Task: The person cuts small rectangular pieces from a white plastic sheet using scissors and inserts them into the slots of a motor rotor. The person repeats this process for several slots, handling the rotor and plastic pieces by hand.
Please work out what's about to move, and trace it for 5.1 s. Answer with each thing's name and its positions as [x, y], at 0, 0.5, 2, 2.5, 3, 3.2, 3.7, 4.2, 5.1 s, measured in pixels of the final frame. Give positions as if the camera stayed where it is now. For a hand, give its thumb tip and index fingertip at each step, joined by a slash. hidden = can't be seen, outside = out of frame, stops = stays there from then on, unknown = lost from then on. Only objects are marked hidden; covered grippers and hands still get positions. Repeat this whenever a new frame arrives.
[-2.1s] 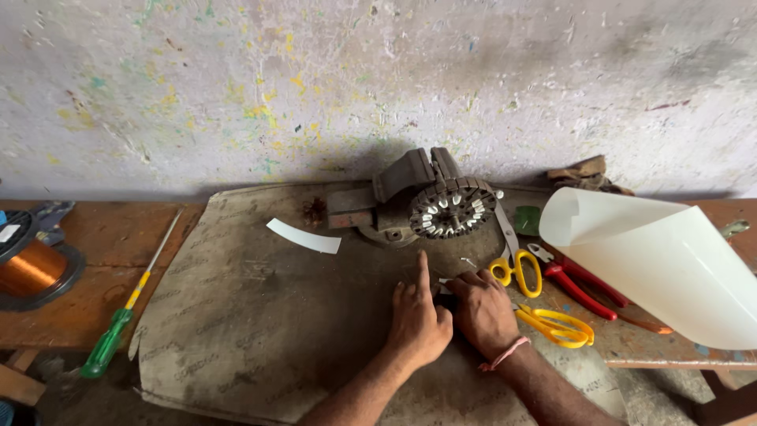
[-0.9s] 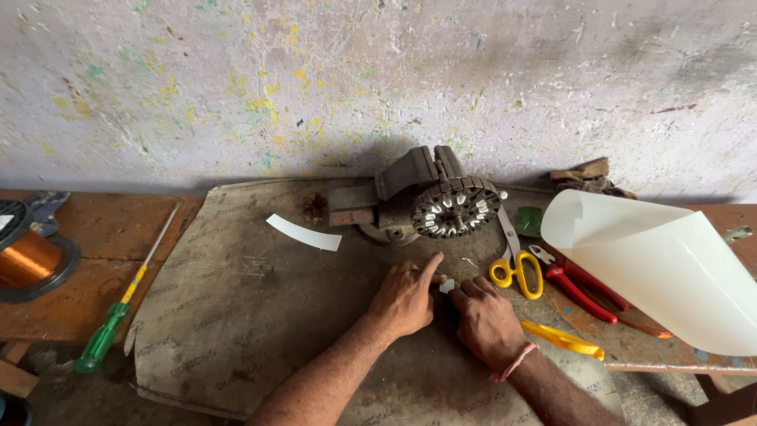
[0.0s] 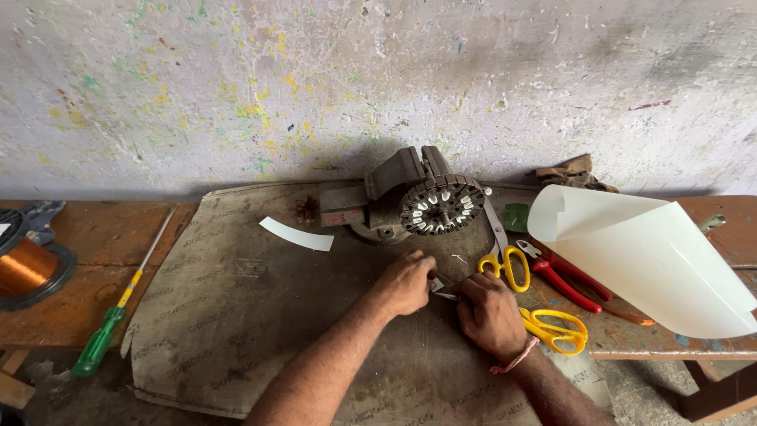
yellow-handled scissors: [531, 321] [530, 320] [561, 313] stops
right hand: [463, 300]/[456, 292] [462, 299]/[457, 290] [443, 285]/[433, 278] [447, 287]/[437, 284] [456, 295]/[435, 286] [446, 290]/[432, 279] [442, 289]/[435, 279] [445, 287]/[439, 283] [459, 297]/[431, 288]

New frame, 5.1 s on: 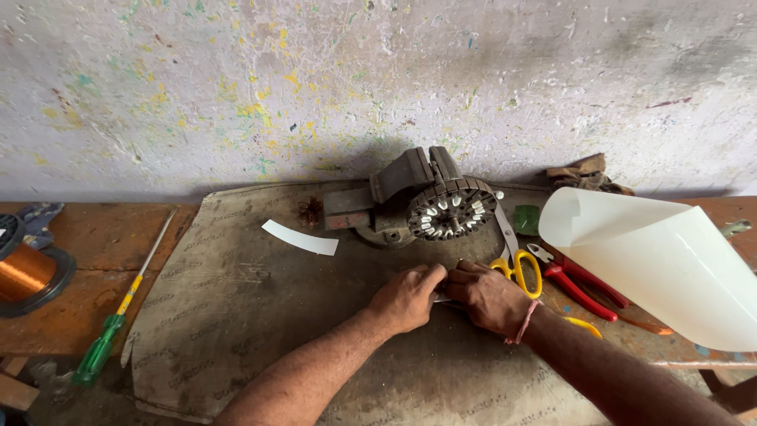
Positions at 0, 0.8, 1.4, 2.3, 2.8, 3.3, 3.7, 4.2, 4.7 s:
yellow-handled scissors: [575, 323] [574, 318] [539, 302] [530, 312] [529, 314] [533, 319] [535, 322] [539, 321] [537, 313]
left hand: [430, 292]/[436, 278] [442, 294]/[429, 264] [435, 307]/[435, 275] [435, 306]/[407, 250] [418, 299]/[435, 257] [419, 299]/[431, 263] [420, 297]/[433, 261] [435, 288]/[433, 268] [432, 269]/[428, 256]
right hand: [467, 303]/[439, 294] [487, 281]/[484, 278] [453, 287]/[461, 286] [452, 297]/[446, 283] [459, 304]/[441, 281] [464, 313]/[449, 291] [466, 315]/[448, 293] [470, 315]/[445, 293] [468, 316]/[449, 303]

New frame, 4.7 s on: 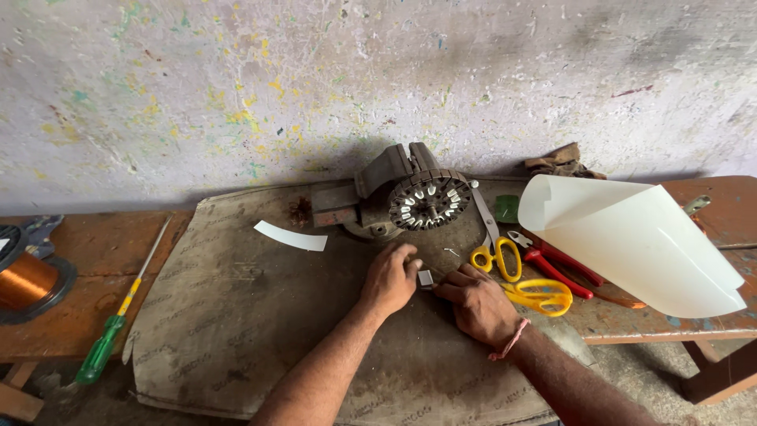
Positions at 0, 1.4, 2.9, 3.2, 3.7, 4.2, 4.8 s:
small white plastic piece: [425, 278] [434, 251] [435, 179] [434, 178] [433, 193] [421, 238] [427, 246]
yellow-handled scissors: [517, 293] [468, 309] stops
yellow-handled scissors: [493, 233] [498, 232] [450, 251] [451, 251] [491, 236] [491, 229] [479, 227]
left hand: [419, 260]/[415, 248] [433, 254]/[435, 252] [434, 181]/[430, 187] [432, 181]/[431, 188] [432, 195]/[424, 196] [416, 238]/[414, 225] [418, 247]/[417, 244]
right hand: [453, 301]/[435, 290] [494, 266]/[505, 224] [452, 305]/[452, 248] [454, 302]/[452, 249] [469, 260]/[487, 235] [469, 267]/[475, 264] [443, 248]/[439, 242]

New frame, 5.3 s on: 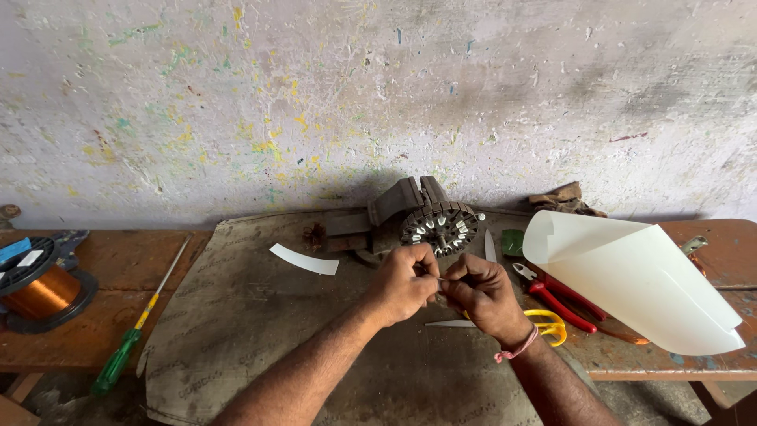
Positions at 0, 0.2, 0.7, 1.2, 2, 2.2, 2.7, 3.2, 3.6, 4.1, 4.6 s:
small white plastic piece: [441, 279] [440, 277] [435, 270] [456, 234] hidden hidden hidden hidden hidden [443, 235] [430, 277]
left hand: [433, 282]/[430, 281] [432, 269]/[426, 268] [427, 265]/[427, 262] [425, 245]/[419, 249] [408, 289]/[404, 290] [409, 291]/[406, 292] [410, 292]/[406, 294] [410, 294]/[406, 295] [410, 292]/[407, 294] [405, 276]/[404, 274] [424, 273]/[424, 274]
right hand: [443, 284]/[448, 288] [444, 289]/[441, 263] [439, 276]/[438, 262] [451, 245]/[460, 236] [455, 218]/[455, 223] [455, 217]/[455, 223] [456, 216]/[456, 216] [449, 212]/[449, 215] [451, 213]/[457, 215] [438, 245]/[455, 230] [438, 280]/[438, 273]

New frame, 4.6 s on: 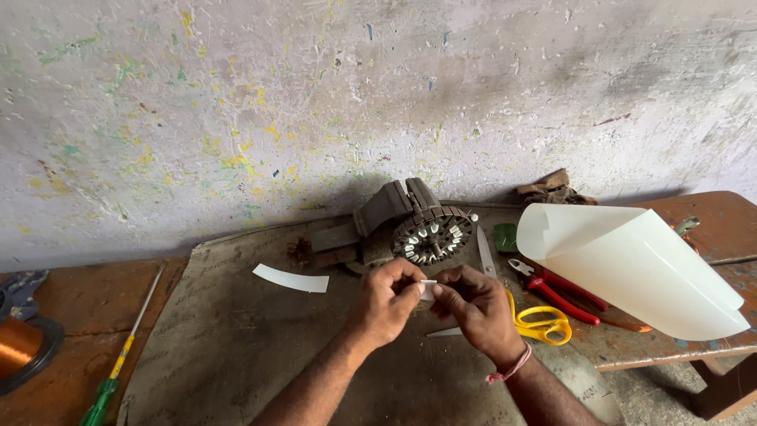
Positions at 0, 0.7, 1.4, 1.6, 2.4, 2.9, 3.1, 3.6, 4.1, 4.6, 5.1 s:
small white plastic piece: [427, 289] [436, 273] [445, 256] [455, 233] hidden hidden hidden [450, 227] hidden hidden hidden
left hand: [420, 285]/[420, 286] [421, 281]/[419, 284] [412, 284]/[413, 279] [406, 300]/[405, 295] [402, 306]/[401, 310] [402, 308]/[401, 312] [402, 308]/[401, 313] [401, 309]/[400, 312] [406, 307]/[404, 309] [407, 239]/[401, 223] [445, 206]/[451, 198]
right hand: [435, 291]/[435, 283] [446, 286]/[443, 286] [447, 269]/[452, 258] [453, 240]/[456, 235] [450, 222]/[448, 221] [448, 220]/[455, 220] [444, 219]/[454, 223] [437, 236]/[460, 229] [443, 230]/[465, 211] [450, 230]/[470, 210] [449, 231]/[471, 211]

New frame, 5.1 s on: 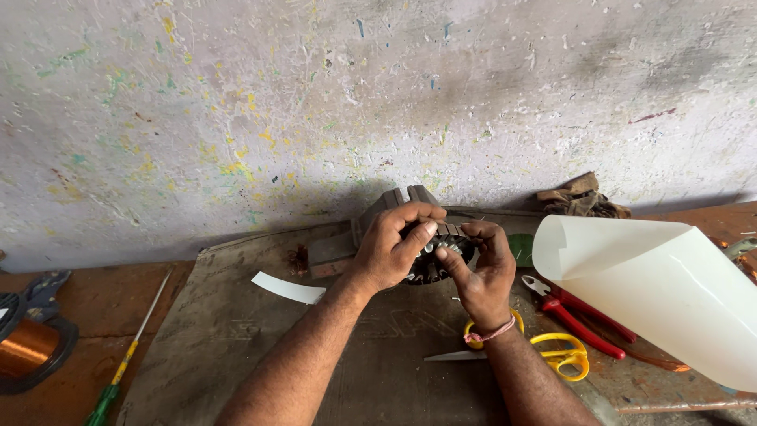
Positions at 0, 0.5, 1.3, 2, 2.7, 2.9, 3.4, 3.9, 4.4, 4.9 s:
curved white plastic strip: [287, 290] [287, 290] [287, 290] [287, 290] [287, 290] [287, 290] [287, 290] [287, 290] [287, 290] [297, 268]
left hand: [431, 227]/[441, 216] [429, 224]/[440, 212] [430, 228]/[435, 214] [431, 227]/[439, 216] [429, 226]/[438, 210] [430, 225]/[437, 211] [428, 222]/[438, 221] [391, 211]/[402, 195] [328, 311]/[295, 288] [297, 283]/[292, 291]
right hand: [439, 253]/[464, 231] [445, 256]/[462, 234] [450, 250]/[465, 232] [441, 255]/[448, 247] [437, 266]/[442, 244] [437, 267]/[439, 244] [423, 268]/[439, 247] [460, 289]/[477, 256] [482, 281]/[490, 264] [482, 284]/[492, 266]

